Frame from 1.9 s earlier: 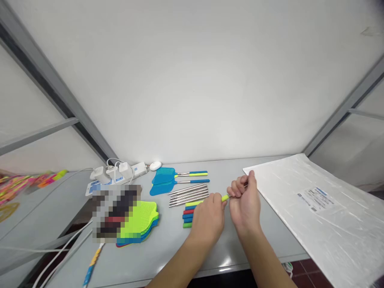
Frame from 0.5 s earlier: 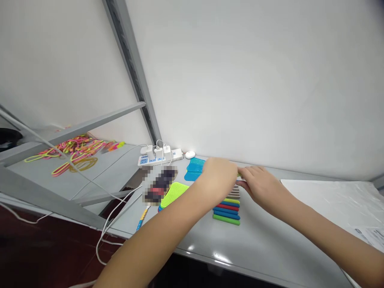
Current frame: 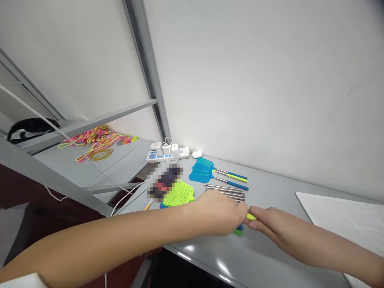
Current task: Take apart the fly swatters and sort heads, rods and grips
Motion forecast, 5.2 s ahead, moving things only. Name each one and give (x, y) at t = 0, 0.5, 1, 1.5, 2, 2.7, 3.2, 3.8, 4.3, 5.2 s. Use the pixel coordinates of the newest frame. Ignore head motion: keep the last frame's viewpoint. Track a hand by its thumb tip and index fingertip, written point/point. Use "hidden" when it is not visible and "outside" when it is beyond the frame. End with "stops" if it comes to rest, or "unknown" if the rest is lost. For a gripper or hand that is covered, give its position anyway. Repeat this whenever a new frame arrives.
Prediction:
lime green grip: (250, 216) (238, 244) (246, 209) (249, 234) (236, 222) (235, 231) (236, 230) (230, 226) stops
metal rod: hidden hidden hidden hidden (282, 212) (324, 260) (290, 230) (306, 242) (238, 171) (221, 185)
left hand: (232, 220)/(233, 221) (242, 247)/(216, 258) (247, 228)/(235, 223) (245, 238)/(232, 248) (234, 210)/(236, 218) (221, 227)/(224, 228) (223, 229)/(226, 225) (229, 231)/(230, 227) (244, 245)/(236, 219) (238, 242)/(231, 210)
right hand: (252, 225)/(251, 234) (261, 247)/(257, 256) (248, 222)/(257, 244) (263, 258)/(257, 261) (297, 217)/(292, 216) (297, 245)/(290, 243) (277, 228)/(275, 237) (282, 228)/(275, 227) (240, 172)/(238, 172) (224, 185)/(220, 189)

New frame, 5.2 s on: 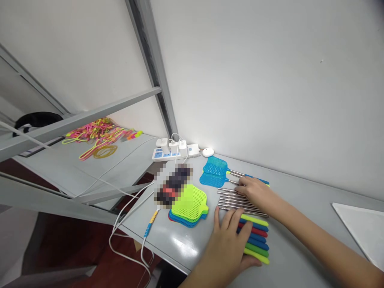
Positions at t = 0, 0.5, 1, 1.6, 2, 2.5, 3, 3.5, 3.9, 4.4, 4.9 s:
blue swatter head: (212, 179) (212, 179) (212, 179) (255, 141) (290, 189) outside (220, 259) (193, 206) (188, 203) (191, 200) (191, 200)
metal rod: (233, 182) hidden hidden (271, 171) (319, 222) outside outside (207, 215) (202, 212) (330, 248) outside
blue grip: hidden hidden hidden hidden hidden hidden hidden hidden hidden (275, 259) outside
left hand: (267, 269)/(254, 225) (270, 269)/(267, 227) (279, 264)/(265, 214) (279, 258)/(266, 211) (277, 266)/(264, 213) (234, 284)/outside (203, 236)/(203, 226) (171, 242)/(164, 225) (182, 240)/(182, 221) (285, 286)/(286, 261) outside
right hand: (242, 191)/(236, 195) (234, 180)/(235, 179) (235, 177)/(237, 179) (268, 167)/(262, 162) (314, 222)/(304, 226) outside outside/(266, 267) (211, 214)/(201, 203) (208, 217)/(195, 200) (315, 248)/(322, 268) outside

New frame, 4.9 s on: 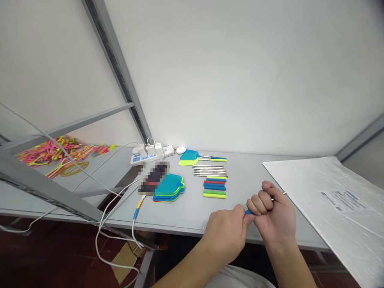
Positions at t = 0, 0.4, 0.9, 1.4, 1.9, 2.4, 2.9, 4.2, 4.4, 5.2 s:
metal rod: (271, 201) (283, 244) (262, 198) (339, 150) (314, 214) (280, 194) (238, 180) (197, 166) (205, 165) (205, 165)
blue grip: (247, 213) (256, 262) (248, 211) (217, 214) (220, 198) (216, 198) (216, 196) (217, 203) stops
blue swatter head: (190, 154) (190, 154) (190, 154) (190, 154) (190, 154) (190, 154) (190, 154) (190, 154) (190, 154) (196, 146)
metal rod: (205, 156) (205, 156) (205, 156) (205, 156) (205, 156) (205, 156) (205, 156) (205, 156) (205, 156) (213, 151)
left hand: (249, 215)/(241, 225) (255, 261)/outside (255, 216)/(247, 226) (225, 211)/(225, 225) (225, 202)/(225, 199) (212, 198)/(213, 198) (211, 196)/(210, 184) (213, 199)/(209, 187) (215, 200)/(210, 188) (217, 203)/(210, 189)
right hand: (262, 186)/(266, 189) (273, 223)/(281, 236) (261, 178)/(258, 178) (355, 149)/(356, 139) (350, 201)/(339, 199) (297, 180)/(282, 183) (236, 181)/(232, 175) (197, 169)/(196, 165) (201, 158)/(201, 160) (208, 152)/(209, 152)

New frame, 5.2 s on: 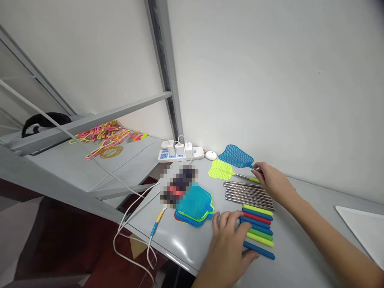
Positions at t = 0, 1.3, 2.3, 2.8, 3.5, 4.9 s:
blue swatter head: (236, 157) (206, 240) (198, 201) (198, 201) (192, 198) (205, 189)
metal rod: (261, 170) (335, 259) (220, 207) (223, 208) (211, 196) (279, 209)
blue grip: hidden outside hidden hidden hidden (258, 232)
left hand: (261, 256)/(253, 231) (200, 243)/(201, 244) (179, 220)/(182, 208) (174, 221)/(176, 210) (184, 219)/(187, 207) (253, 232)/(249, 210)
right hand: (254, 171)/(254, 170) (325, 262)/(300, 245) (219, 204)/(215, 200) (224, 206)/(218, 200) (202, 198)/(206, 184) (264, 191)/(250, 207)

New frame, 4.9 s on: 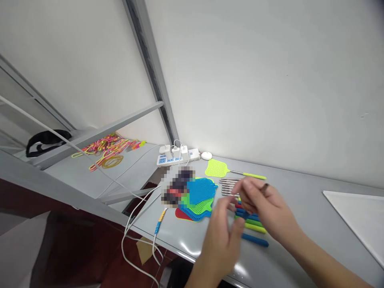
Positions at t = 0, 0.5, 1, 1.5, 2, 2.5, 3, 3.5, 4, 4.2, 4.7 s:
metal rod: (257, 194) (330, 234) (383, 276) outside outside (353, 275) (307, 242) (296, 239) (240, 177) stops
blue grip: (242, 216) (293, 242) (294, 281) (260, 241) (257, 234) (257, 234) (255, 236) stops
left hand: (240, 218)/(237, 200) (298, 247)/(291, 256) (289, 259)/(277, 284) (262, 241)/(256, 234) (249, 231)/(248, 229) (246, 232)/(249, 220) (247, 232)/(248, 215) (247, 232)/(247, 215) (250, 240)/(247, 218) stops
right hand: (243, 180)/(235, 196) (343, 206)/(325, 224) unknown

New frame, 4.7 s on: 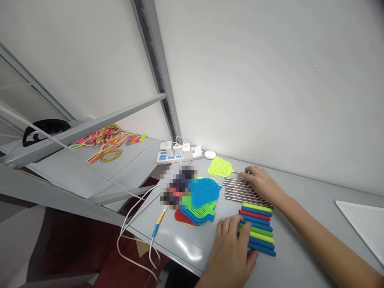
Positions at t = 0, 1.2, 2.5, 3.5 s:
blue swatter head: (205, 191) (205, 188) (209, 180) (207, 184)
lime green fly swatter: (236, 172) (270, 171) (296, 204) outside
stack of colorful swatter heads: (199, 205) (199, 202) (205, 197) (204, 196)
left hand: (258, 253)/(253, 227) (220, 228)/(216, 204) (214, 212)/(206, 190) outside
right hand: (248, 177)/(239, 176) (276, 177)/(274, 176) (300, 212)/(296, 207) outside

